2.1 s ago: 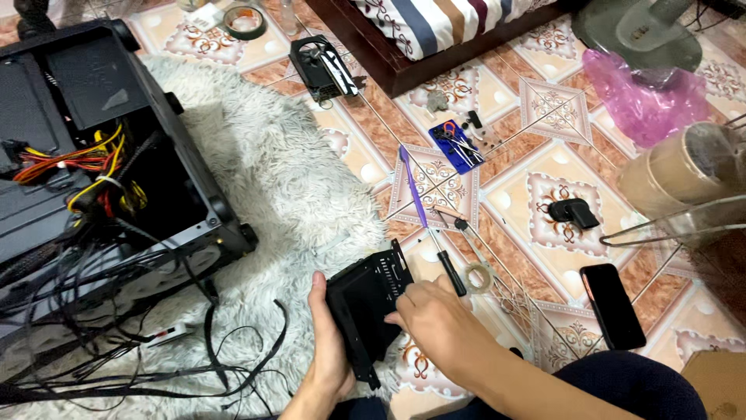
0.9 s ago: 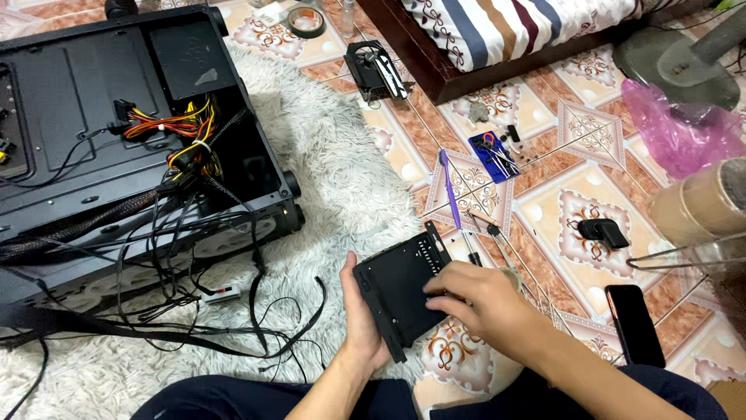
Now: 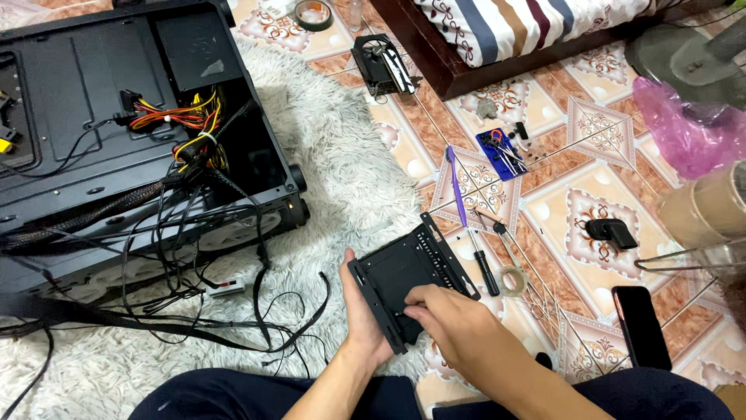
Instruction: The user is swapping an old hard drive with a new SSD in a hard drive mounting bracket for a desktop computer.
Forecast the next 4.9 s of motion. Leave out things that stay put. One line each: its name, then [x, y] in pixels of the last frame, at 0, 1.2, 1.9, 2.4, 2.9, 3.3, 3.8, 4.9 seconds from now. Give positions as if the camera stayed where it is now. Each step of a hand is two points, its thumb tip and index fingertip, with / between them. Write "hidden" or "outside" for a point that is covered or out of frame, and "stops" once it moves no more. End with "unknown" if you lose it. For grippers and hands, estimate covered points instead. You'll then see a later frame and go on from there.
black drive mounting bracket: [408, 280] [407, 286] [407, 285] [404, 286] [394, 277] [388, 274] [397, 274] [414, 287]
small screwdriver bit: hidden [409, 326] [408, 322] [409, 320] hidden hidden hidden [445, 325]
left hand: [349, 250]/[408, 254] [347, 260]/[406, 259] [350, 258]/[401, 266] [348, 258]/[395, 264] [332, 255]/[379, 250] [327, 256]/[370, 252] [334, 251]/[383, 254] [353, 259]/[400, 251]
right hand: [410, 316]/[410, 306] [410, 340]/[428, 348] [412, 329]/[414, 322] [426, 326]/[425, 327] [512, 308]/[510, 303] [542, 285]/[522, 277] [526, 283]/[525, 269] [435, 310]/[435, 300]

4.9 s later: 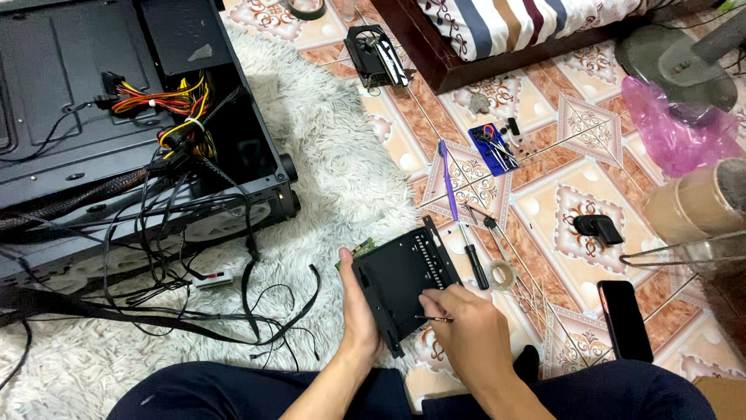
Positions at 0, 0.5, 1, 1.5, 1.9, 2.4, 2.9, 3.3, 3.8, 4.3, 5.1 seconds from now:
black drive mounting bracket: [403, 281] [415, 285] [373, 246] [362, 235] [369, 234] [370, 239] [374, 249] [398, 263] [424, 278] [430, 275] [428, 272]
hard drive with green circuit board: [360, 253] [363, 268] [327, 261] [318, 259] [307, 232] [322, 229] [335, 226] [345, 224] [356, 242] stops
black KUIJIA SSD: [404, 316] [404, 316] [404, 316] [383, 302] [444, 266] [452, 222] [484, 197] [495, 202] [444, 196] hidden hidden
left hand: [342, 253]/[390, 245] [351, 249]/[399, 246] [309, 230]/[355, 226] [288, 218]/[338, 217] [317, 215]/[352, 214] [321, 229]/[348, 224] [325, 229]/[351, 227] [355, 250]/[379, 246] [386, 253]/[384, 228] stops
right hand: [424, 304]/[424, 294] [495, 265]/[498, 265] [482, 296]/[472, 294] [377, 339]/[387, 285] [433, 317]/[447, 255] [454, 275]/[434, 242] [470, 224]/[451, 218] [481, 213]/[495, 207] [451, 254]/[433, 243] [485, 230]/[442, 242] [470, 240]/[437, 246]

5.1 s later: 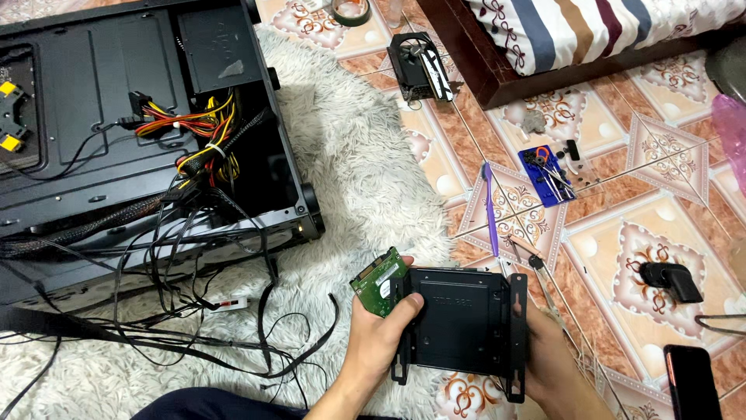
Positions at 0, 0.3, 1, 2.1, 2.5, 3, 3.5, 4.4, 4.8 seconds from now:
black drive mounting bracket: [459, 323] [459, 323] [454, 317] [454, 317] [454, 317] [454, 316] [455, 316] [441, 371] [445, 365]
hard drive with green circuit board: [381, 283] [380, 283] [377, 280] [379, 280] [377, 280] [380, 280] [382, 276] [397, 279] [397, 279]
black KUIJIA SSD: hidden hidden hidden hidden hidden hidden hidden [424, 337] [441, 338]
left hand: [417, 297]/[411, 264] [417, 296]/[410, 263] [411, 293]/[404, 261] [416, 295]/[406, 261] [415, 295]/[404, 260] [415, 294]/[405, 259] [417, 284]/[409, 257] [410, 380]/[419, 337] [425, 349]/[416, 338]
right hand: [512, 289]/[472, 288] [511, 288]/[469, 289] [533, 280]/[471, 282] [496, 294]/[466, 287] [495, 294]/[470, 293] [493, 291]/[466, 288] [492, 288]/[466, 286] [441, 355]/[418, 333] [491, 339]/[434, 313]

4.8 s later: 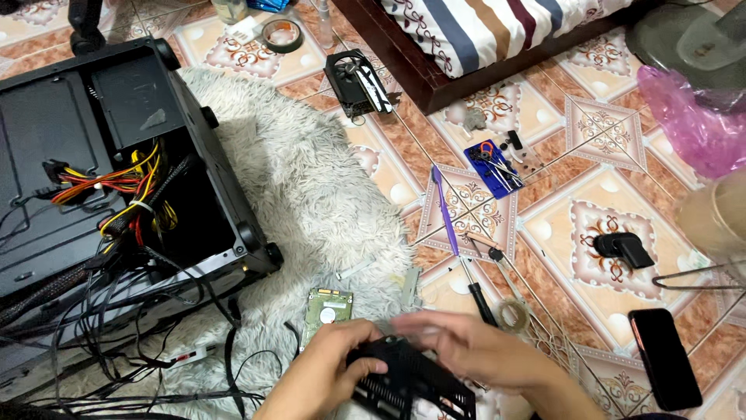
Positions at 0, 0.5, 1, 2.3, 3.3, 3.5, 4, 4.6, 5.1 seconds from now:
black drive mounting bracket: [408, 377] [433, 373] [352, 342] [377, 324] [389, 340] [383, 341] [387, 342] [400, 353] [397, 353]
black KUIJIA SSD: [400, 351] [418, 353] [338, 325] [375, 324] [385, 338] [382, 341] [383, 342] [396, 357] [393, 358]
wide silver metal plate: [408, 286] [408, 286] [414, 288] [427, 295] [430, 310] [433, 316] [445, 323] hidden hidden
left hand: [389, 364]/[379, 355] [367, 354]/[391, 342] [277, 323]/[311, 314] [336, 344]/[348, 319] [339, 358]/[355, 338] [332, 362]/[351, 338] [326, 353]/[350, 333] [341, 364]/[361, 346] [338, 361]/[361, 349]
right hand: [441, 346]/[394, 326] [447, 286]/[443, 282] [416, 312]/[423, 306] [445, 312]/[433, 299] [450, 323]/[433, 324] [449, 333]/[434, 342] [465, 359]/[446, 337] [451, 384]/[431, 314] [454, 396]/[436, 321]

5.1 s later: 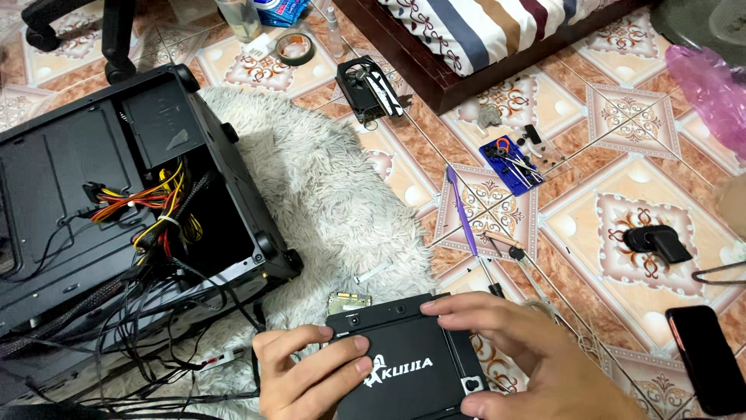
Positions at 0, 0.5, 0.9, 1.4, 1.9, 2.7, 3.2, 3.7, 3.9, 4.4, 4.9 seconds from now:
black drive mounting bracket: [403, 363] [427, 359] [458, 333] [443, 307] [439, 304] [462, 357] [438, 357] [412, 324] [389, 310] stops
black KUIJIA SSD: [400, 367] [433, 377] [456, 335] [444, 341] [440, 334] [461, 374] [438, 362] [412, 331] [392, 316] [396, 315] [398, 322]
narrow silver metal strip: [373, 272] hidden hidden hidden hidden [364, 272] [422, 290] [411, 299] [396, 310] [376, 316] [401, 317]
left hand: [346, 371]/[368, 359] [406, 370]/[415, 380] [366, 304]/[361, 296] [428, 345]/[426, 319] [428, 344]/[419, 321] [461, 378]/[458, 357] [435, 355]/[436, 332] [407, 326]/[406, 312] [388, 315]/[384, 303] [389, 320]/[386, 309] [401, 326]/[396, 312]
right hand: [463, 406]/[443, 330] [460, 359]/[435, 293] [468, 316]/[475, 256] [458, 336]/[472, 265] [456, 338]/[474, 268] [383, 269]/[379, 260] [455, 280]/[455, 247] [449, 318]/[441, 305] [423, 333]/[421, 312] [401, 342]/[400, 330] [419, 327]/[424, 301]

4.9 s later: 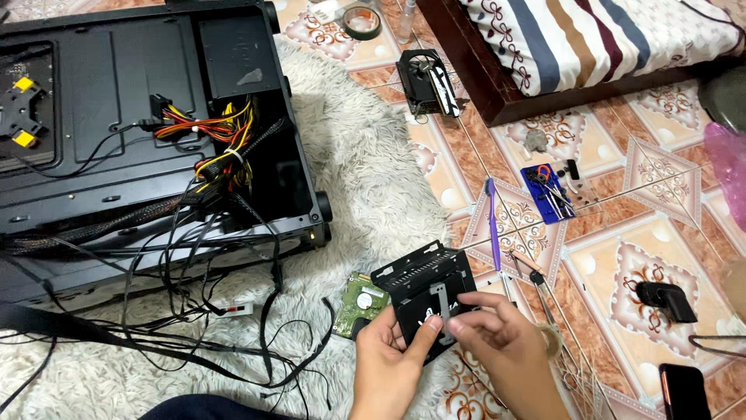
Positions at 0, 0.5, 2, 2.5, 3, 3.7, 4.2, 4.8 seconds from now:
black drive mounting bracket: [428, 297] [422, 295] [414, 302] [431, 294] [430, 282] [440, 300] [446, 312] [435, 309]
black KUIJIA SSD: [434, 315] [426, 320] [414, 301] [426, 302] [436, 307] [447, 327] [449, 327] [433, 312]
wide silver metal plate: hidden hidden hidden [512, 293] [502, 305] [478, 312] [476, 317] [527, 313]
narrow silver metal strip: [442, 310] [438, 318] [415, 305] [419, 313] [419, 326] hidden hidden hidden
left hand: [437, 320]/[432, 305] [442, 325]/[434, 332] [412, 304]/[407, 286] [405, 309]/[411, 284] [426, 328]/[405, 334] [453, 367]/[433, 342] [445, 337]/[442, 325] [429, 317]/[429, 308]
right hand: [452, 325]/[457, 300] [447, 335]/[445, 317] [502, 337]/[512, 335] [513, 312]/[514, 312] [496, 327]/[506, 300] [478, 310]/[483, 303] [476, 313]/[481, 310] [520, 316]/[526, 260]

